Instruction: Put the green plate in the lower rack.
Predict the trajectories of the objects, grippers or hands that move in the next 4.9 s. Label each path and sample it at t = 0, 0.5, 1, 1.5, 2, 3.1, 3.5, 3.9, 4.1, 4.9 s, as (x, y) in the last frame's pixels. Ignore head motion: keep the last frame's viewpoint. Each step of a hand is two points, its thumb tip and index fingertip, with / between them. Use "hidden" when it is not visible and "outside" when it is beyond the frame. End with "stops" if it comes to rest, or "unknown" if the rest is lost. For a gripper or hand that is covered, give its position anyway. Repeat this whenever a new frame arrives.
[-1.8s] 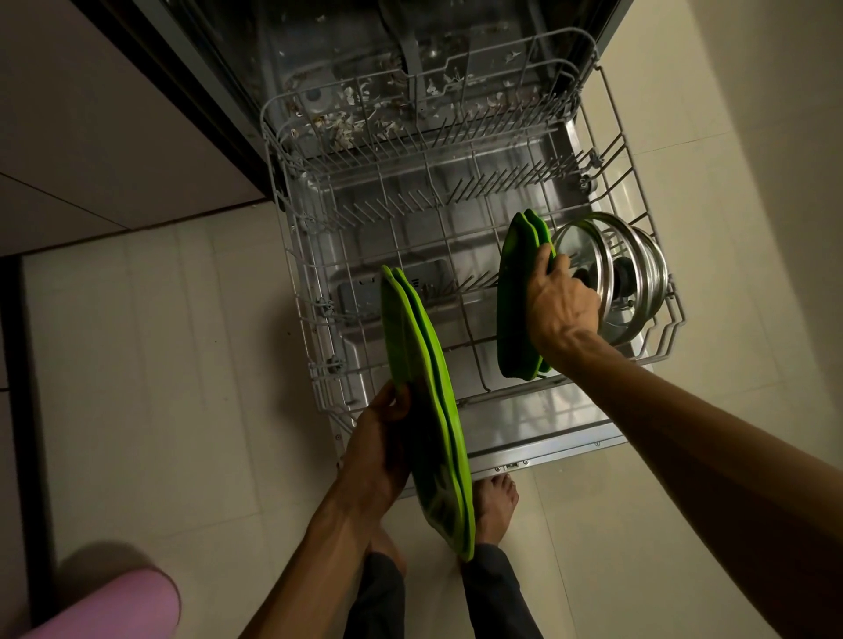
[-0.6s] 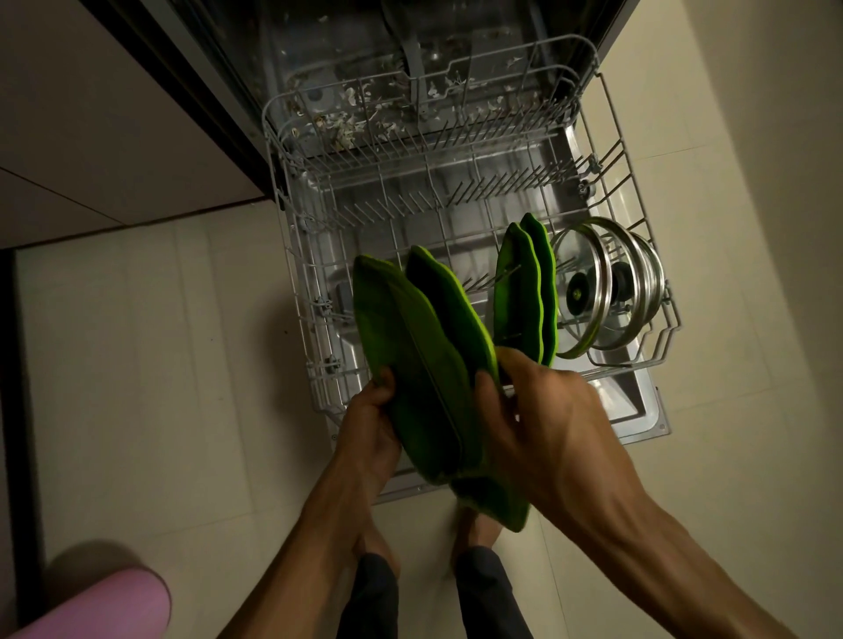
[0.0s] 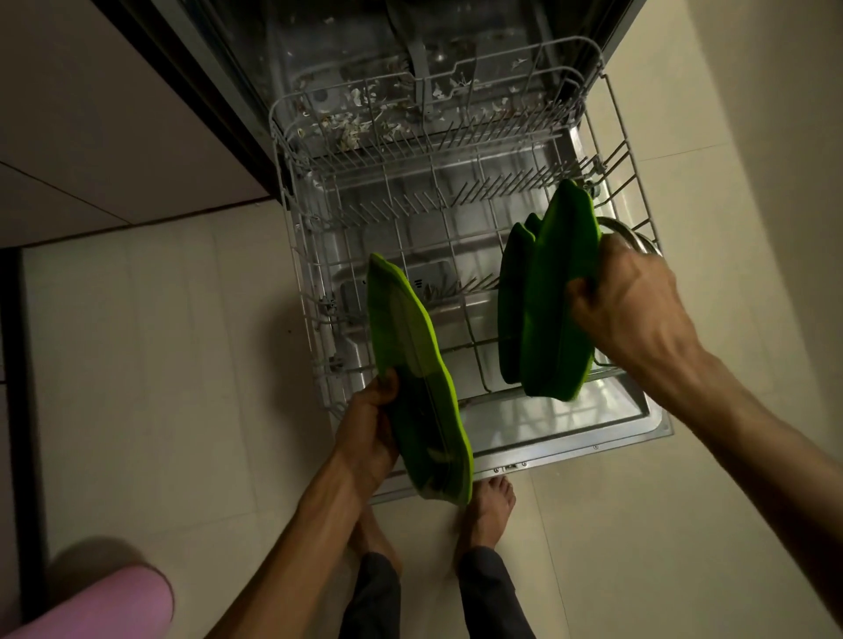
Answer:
green leaf-shaped plate: (560, 290) (531, 291) (514, 298) (501, 310) (489, 302) stops
green leaf-shaped plate: (420, 378) (420, 387) (418, 393) (421, 393) (435, 389) (532, 288) (509, 299) (501, 306) (496, 314) (493, 310)
left hand: (398, 376)/(419, 373) (396, 380)/(423, 380) (394, 384)/(421, 385) (397, 385)/(423, 380) (411, 386)/(424, 377) (400, 365)/(405, 360) stops
right hand: (582, 274)/(593, 265) (545, 288)/(557, 261) (539, 293)/(541, 269) (530, 306)/(534, 249) (489, 319)/(488, 342) (536, 319)/(560, 284) (530, 306)/(543, 281) (521, 304)/(539, 265) (522, 309)/(534, 259) (511, 310)/(527, 268)

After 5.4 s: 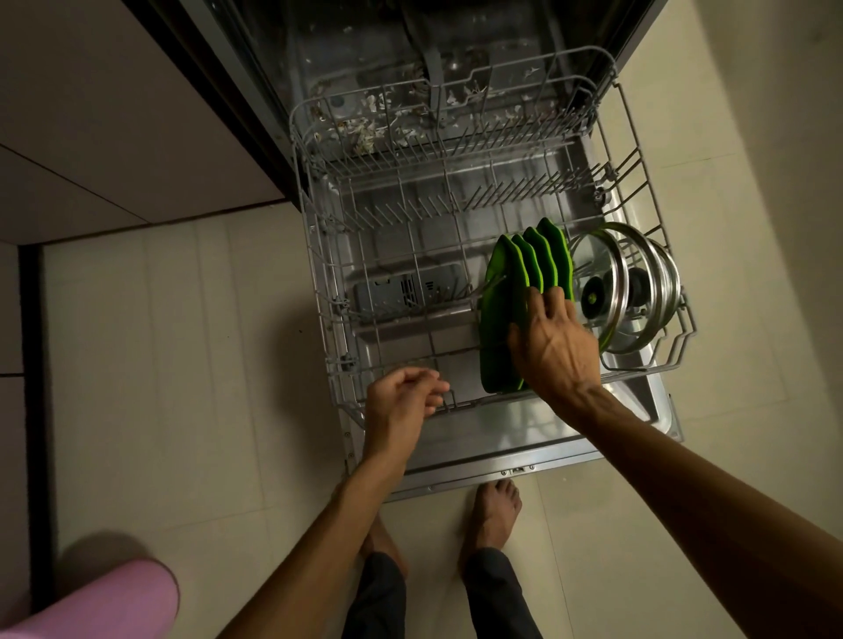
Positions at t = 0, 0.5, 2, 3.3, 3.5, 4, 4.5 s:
left hand: (431, 375)/(439, 376) (431, 346)/(413, 321) unknown
right hand: (514, 324)/(533, 296) (474, 314)/(487, 300) unknown

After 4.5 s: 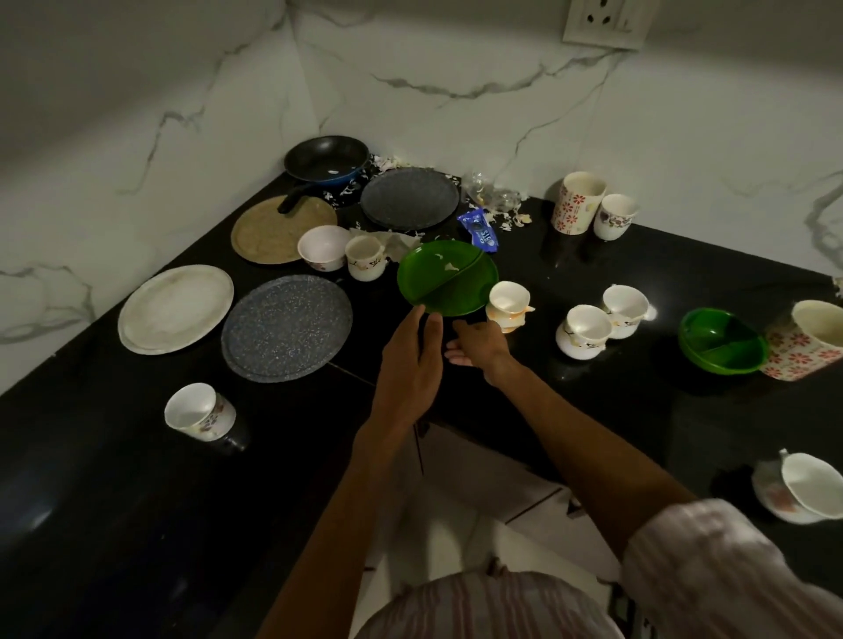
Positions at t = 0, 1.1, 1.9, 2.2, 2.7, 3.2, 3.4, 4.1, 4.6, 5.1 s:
round green plate: (447, 277) (414, 321) (375, 313) (375, 303) (387, 315) (418, 360) (433, 373) (535, 488) outside outside
left hand: (436, 316)/(426, 301) (389, 329)/(368, 305) (347, 326)/(325, 286) (349, 324)/(321, 281) (343, 346)/(325, 305) (341, 369)/(345, 336) (350, 378)/(360, 353) (448, 543)/(461, 506) outside outside
right hand: (454, 323)/(450, 342) (450, 343)/(454, 372) (419, 308)/(429, 281) (406, 324)/(405, 290) (429, 319)/(418, 319) (440, 391)/(435, 377) (456, 416)/(450, 399) (620, 626)/(600, 580) outside outside

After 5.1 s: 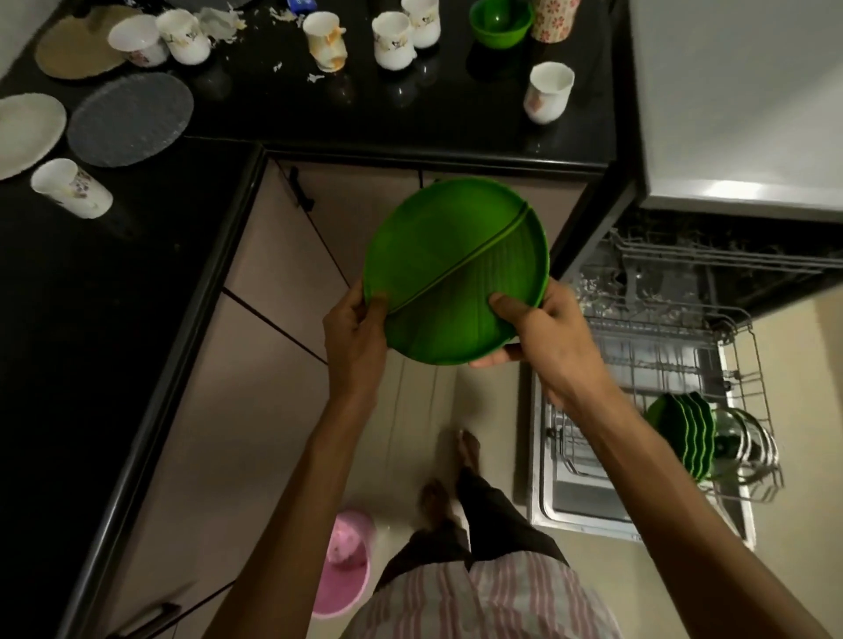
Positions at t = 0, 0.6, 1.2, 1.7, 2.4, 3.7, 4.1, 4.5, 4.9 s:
round green plate: (456, 270) (556, 356) (610, 417) (644, 465) (710, 451) (666, 436) (663, 436) (666, 436) (655, 435)
left hand: (382, 298)/(392, 271) (482, 353)/(486, 333) (552, 422)/(564, 416) (598, 463)/(605, 453) (667, 490)/(672, 488) (638, 477)/(642, 478) (631, 460)/(637, 462) (624, 453)/(630, 454) (611, 428)/(614, 428)
right hand: (499, 301)/(487, 288) (591, 387)/(583, 372) (633, 440)/(630, 425) (665, 485)/(666, 474) (717, 466)/(726, 459) (680, 438)/(693, 429) (673, 438)/(682, 434) (672, 437)/(686, 434) (654, 418)/(668, 415)

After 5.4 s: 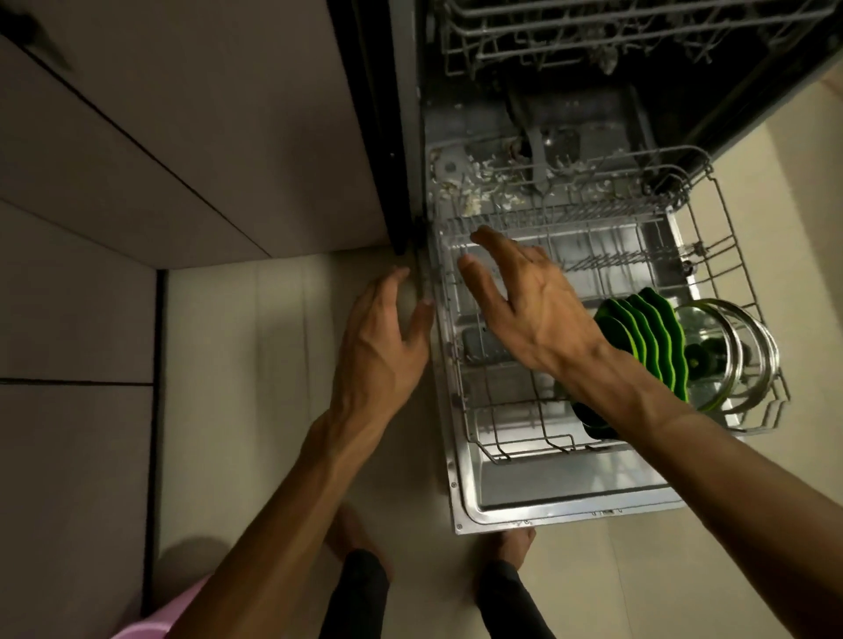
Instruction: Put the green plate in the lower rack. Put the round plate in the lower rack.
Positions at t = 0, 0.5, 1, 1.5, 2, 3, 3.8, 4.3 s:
left hand: (424, 296)/(399, 262) outside unknown
right hand: (461, 253)/(468, 229) outside unknown

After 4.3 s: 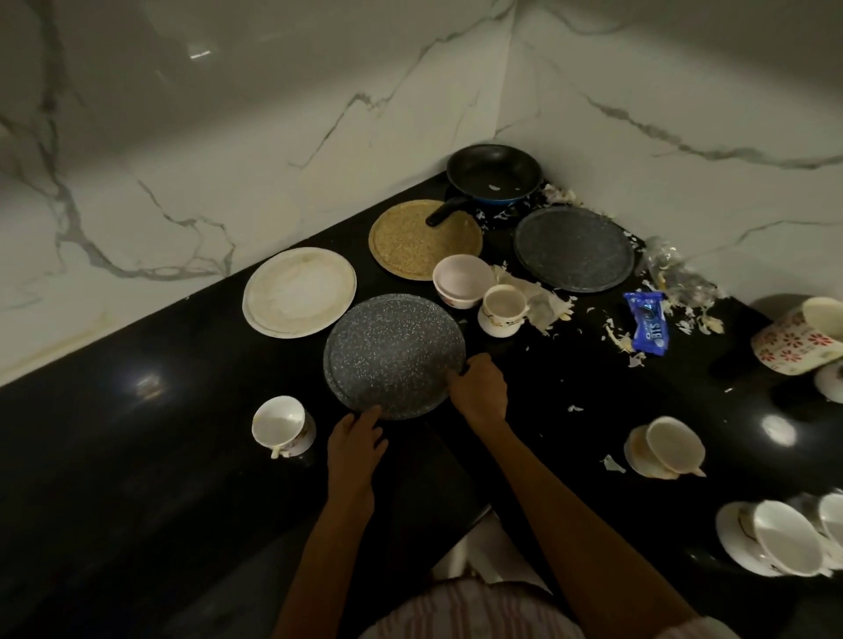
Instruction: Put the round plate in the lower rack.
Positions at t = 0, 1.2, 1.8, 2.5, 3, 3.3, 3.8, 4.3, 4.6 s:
grey speckled plate: (395, 356) (417, 379) (419, 381) (430, 382) (416, 387) (445, 399) (427, 394) stops
grey speckled plate: (574, 249) (574, 249) (575, 244) (577, 243) (497, 364) (471, 377) (430, 381) stops
left hand: (377, 412)/(362, 411) (354, 388)/(350, 375) (354, 387)/(352, 375) (358, 375)/(358, 366) (365, 367)/(382, 357) (363, 363)/(388, 361) (355, 370)/(350, 364) stops
right hand: (448, 369)/(466, 369) (579, 281)/(577, 291) (595, 262)/(602, 273) (645, 260)/(631, 262) (578, 327)/(560, 338) (552, 339)/(534, 332) (497, 341)/(492, 325) (488, 244)/(493, 249) (482, 252)/(494, 252)

